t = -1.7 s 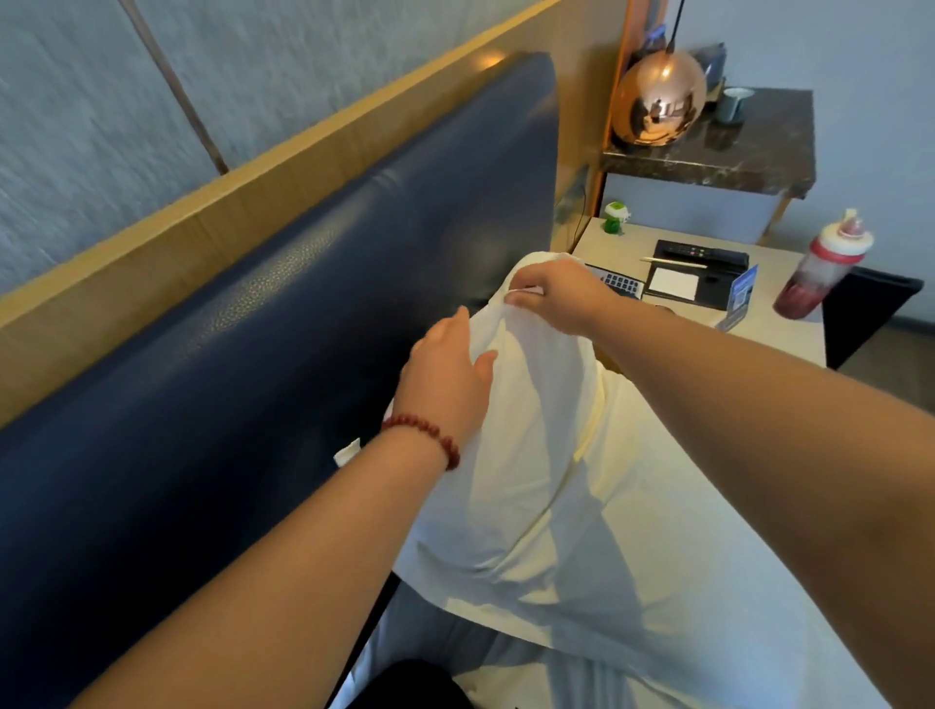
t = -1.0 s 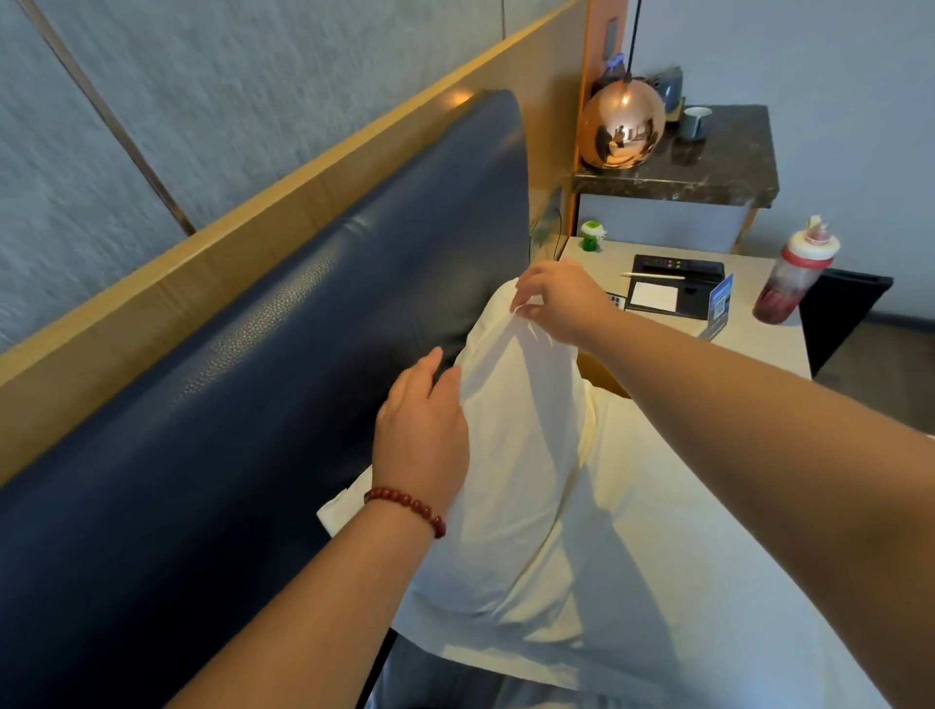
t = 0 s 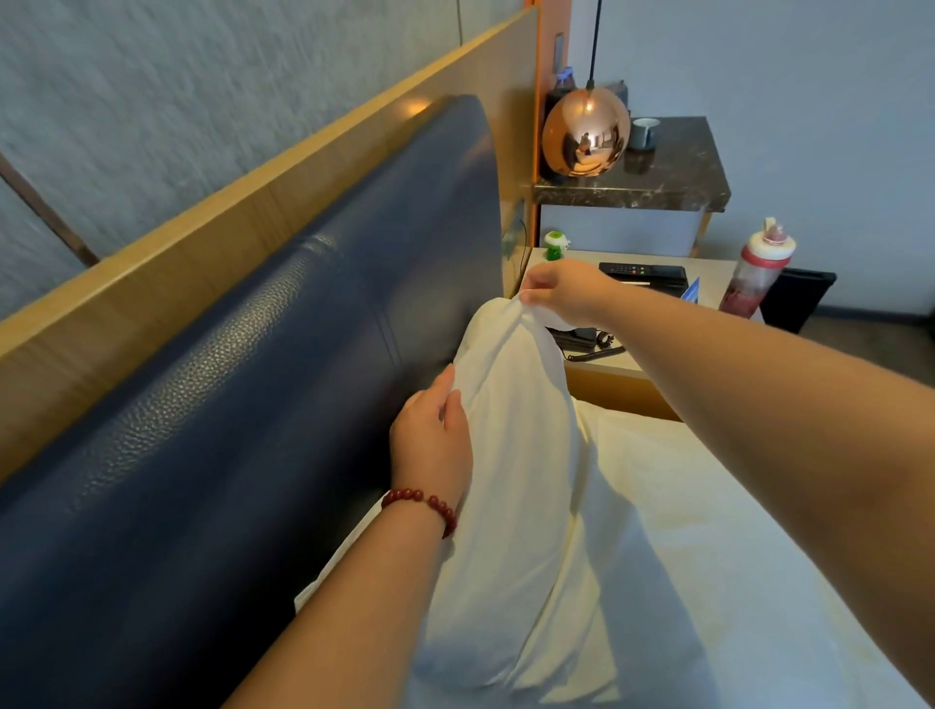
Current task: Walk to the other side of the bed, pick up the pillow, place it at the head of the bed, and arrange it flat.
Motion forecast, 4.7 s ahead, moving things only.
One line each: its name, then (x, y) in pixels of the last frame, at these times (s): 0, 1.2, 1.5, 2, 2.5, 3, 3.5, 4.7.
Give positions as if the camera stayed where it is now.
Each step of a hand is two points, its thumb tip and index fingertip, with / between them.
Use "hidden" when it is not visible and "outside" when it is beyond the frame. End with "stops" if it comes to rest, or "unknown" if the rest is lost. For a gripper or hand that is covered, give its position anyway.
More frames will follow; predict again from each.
white pillow: (500, 490) (500, 483) (494, 479) (490, 481) (465, 501) (391, 449) stops
left hand: (447, 385)/(442, 360) (568, 328)/(555, 283) (544, 332)/(522, 302) (529, 341)/(509, 311) (559, 364)/(551, 340) (617, 384)/(600, 391) (584, 398)/(558, 407) (645, 484)/(629, 438)
right hand: (519, 293)/(519, 299) (559, 293)/(557, 281) (575, 338)/(567, 328) (558, 330)/(550, 326) (645, 445)/(666, 430) (665, 476)/(687, 463) stops

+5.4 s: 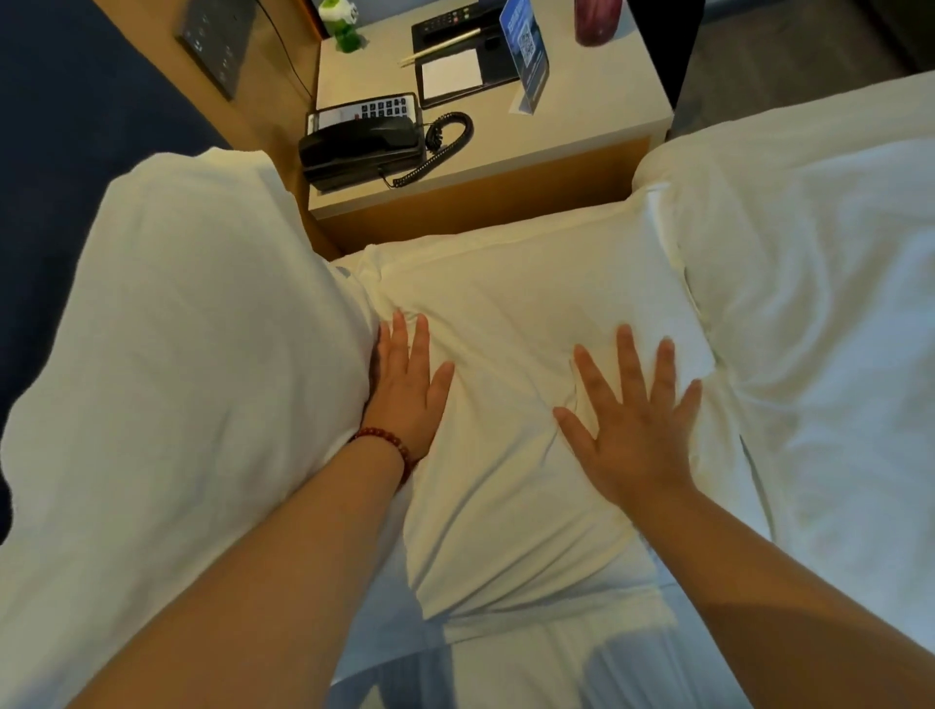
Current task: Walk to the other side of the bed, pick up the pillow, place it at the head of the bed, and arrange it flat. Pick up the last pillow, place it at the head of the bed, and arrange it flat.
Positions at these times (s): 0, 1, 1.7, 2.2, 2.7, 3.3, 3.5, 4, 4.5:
left hand: (449, 357)/(415, 313) (520, 488)/(484, 428) outside/(496, 661) outside outside outside outside outside outside
right hand: (566, 406)/(586, 350) (769, 575)/(780, 494) (685, 697)/(636, 612) outside/(508, 707) outside outside outside outside outside

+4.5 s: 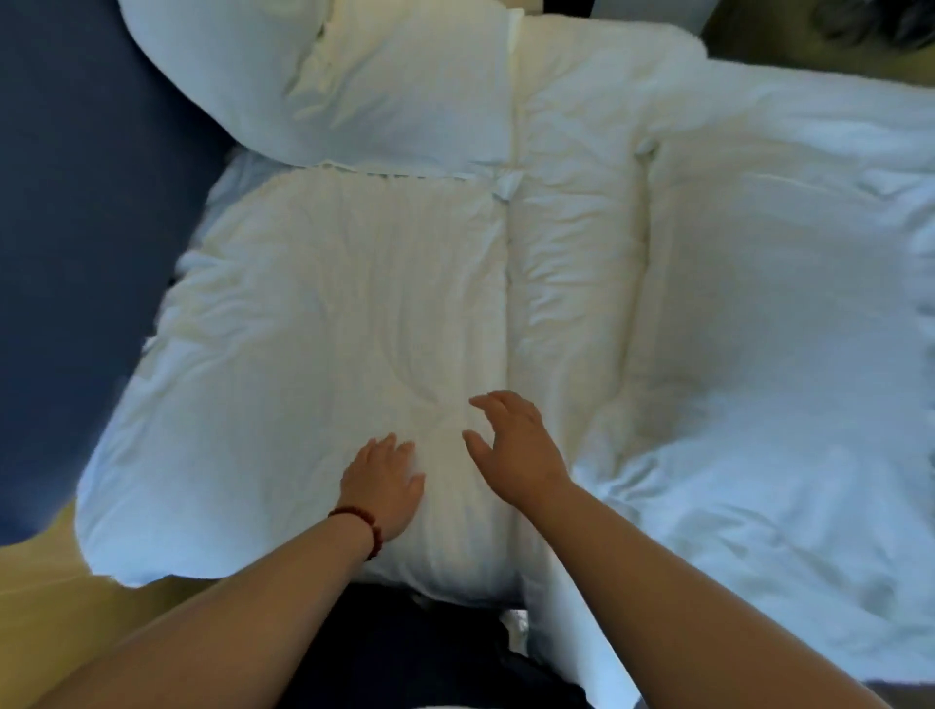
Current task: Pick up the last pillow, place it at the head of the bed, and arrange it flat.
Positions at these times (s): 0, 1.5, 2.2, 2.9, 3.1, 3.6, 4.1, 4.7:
white pillow: (782, 336) (933, 419) (903, 476) (394, 466) (361, 389) (387, 244) (494, 118) (429, 154)
left hand: (420, 468)/(405, 435) (886, 421)/(828, 399) (852, 397)/(867, 384) outside unknown
right hand: (466, 430)/(473, 398) outside outside (860, 298)/(807, 336) (693, 172)/(658, 234) outside (653, 58)/(644, 49) (551, 92)/(563, 83)

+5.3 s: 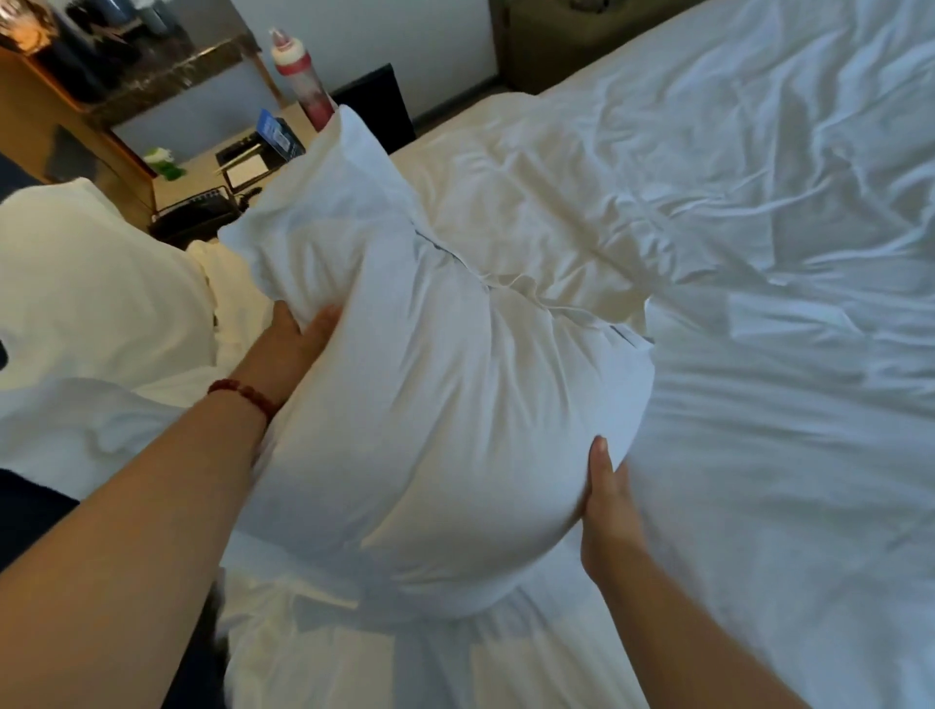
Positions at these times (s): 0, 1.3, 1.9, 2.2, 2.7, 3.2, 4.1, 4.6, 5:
white pillow: (424, 417) outside outside outside outside outside (303, 677) outside outside
left hand: (347, 291)/(322, 300) outside outside outside (120, 648)/outside outside/(125, 684) (406, 626)/(345, 575) outside outside
right hand: (593, 429)/(593, 432) (410, 520)/(457, 481) (506, 533)/(558, 462) (481, 519)/(540, 495) (498, 529)/(563, 498) (516, 554)/(553, 514) (683, 524)/(691, 559) (675, 626)/(682, 609) outside/(494, 632)

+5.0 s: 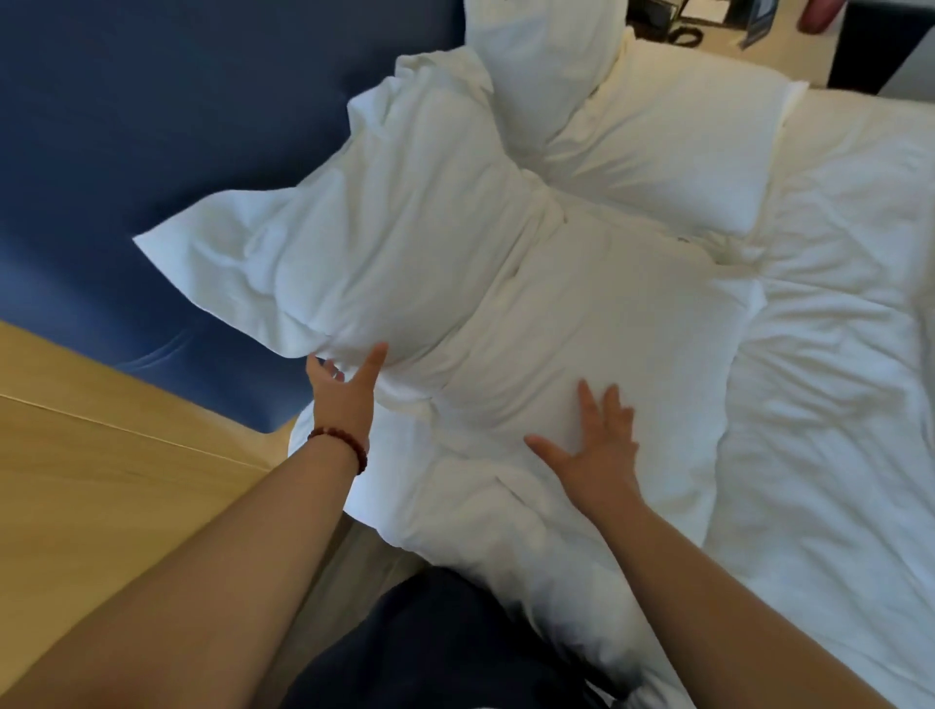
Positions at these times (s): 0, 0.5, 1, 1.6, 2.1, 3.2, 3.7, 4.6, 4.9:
white pillow: (475, 285) (459, 257) (447, 247) (426, 243) (423, 254) (426, 261) (425, 243) (436, 236) (435, 241)
left hand: (382, 341)/(320, 349) (326, 258)/(275, 315) (302, 245)/(303, 296) (260, 176)/(284, 219) (222, 251)/(238, 318) (257, 175)/(241, 192) (184, 157)/(206, 200) (156, 151)/(191, 190) (160, 151)/(194, 193)
right hand: (532, 432)/(587, 379) (458, 309)/(507, 266) (451, 123)/(484, 103) (409, 47)/(451, 44) (417, 92)/(468, 48) (335, 69)/(351, 82) (402, 41)/(403, 40) outside outside

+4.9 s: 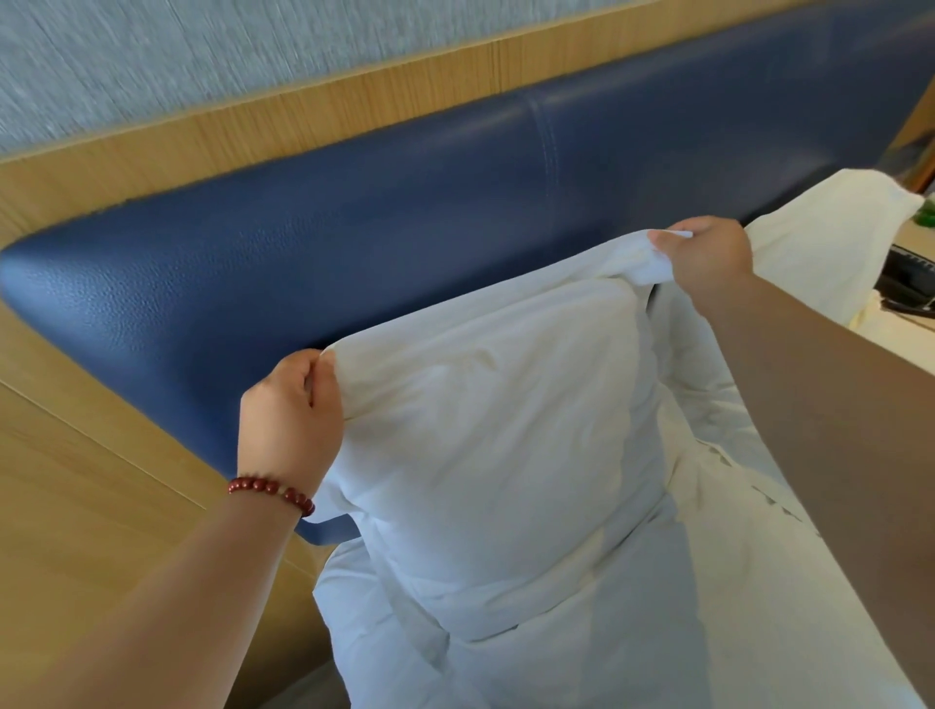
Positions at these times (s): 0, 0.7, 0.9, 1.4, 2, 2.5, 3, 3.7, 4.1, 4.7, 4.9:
white pillow: (526, 490) (504, 498) (512, 517) (525, 552) (518, 560) (518, 539) (530, 543) (556, 553) (579, 593) (578, 552) (589, 550)
left hand: (317, 351)/(329, 383) (300, 395)/(307, 366) (368, 475)/(387, 451) (334, 522)/(340, 508) (390, 573)/(373, 588) (415, 618)/(421, 600) (453, 692)/(457, 686) outside outside (834, 704)/(838, 631) (794, 669)/(797, 599)
right hand: (652, 232)/(656, 238) (572, 309)/(615, 271) (494, 403)/(521, 356) (419, 652)/(437, 637) outside outside outside outside outside outside outside

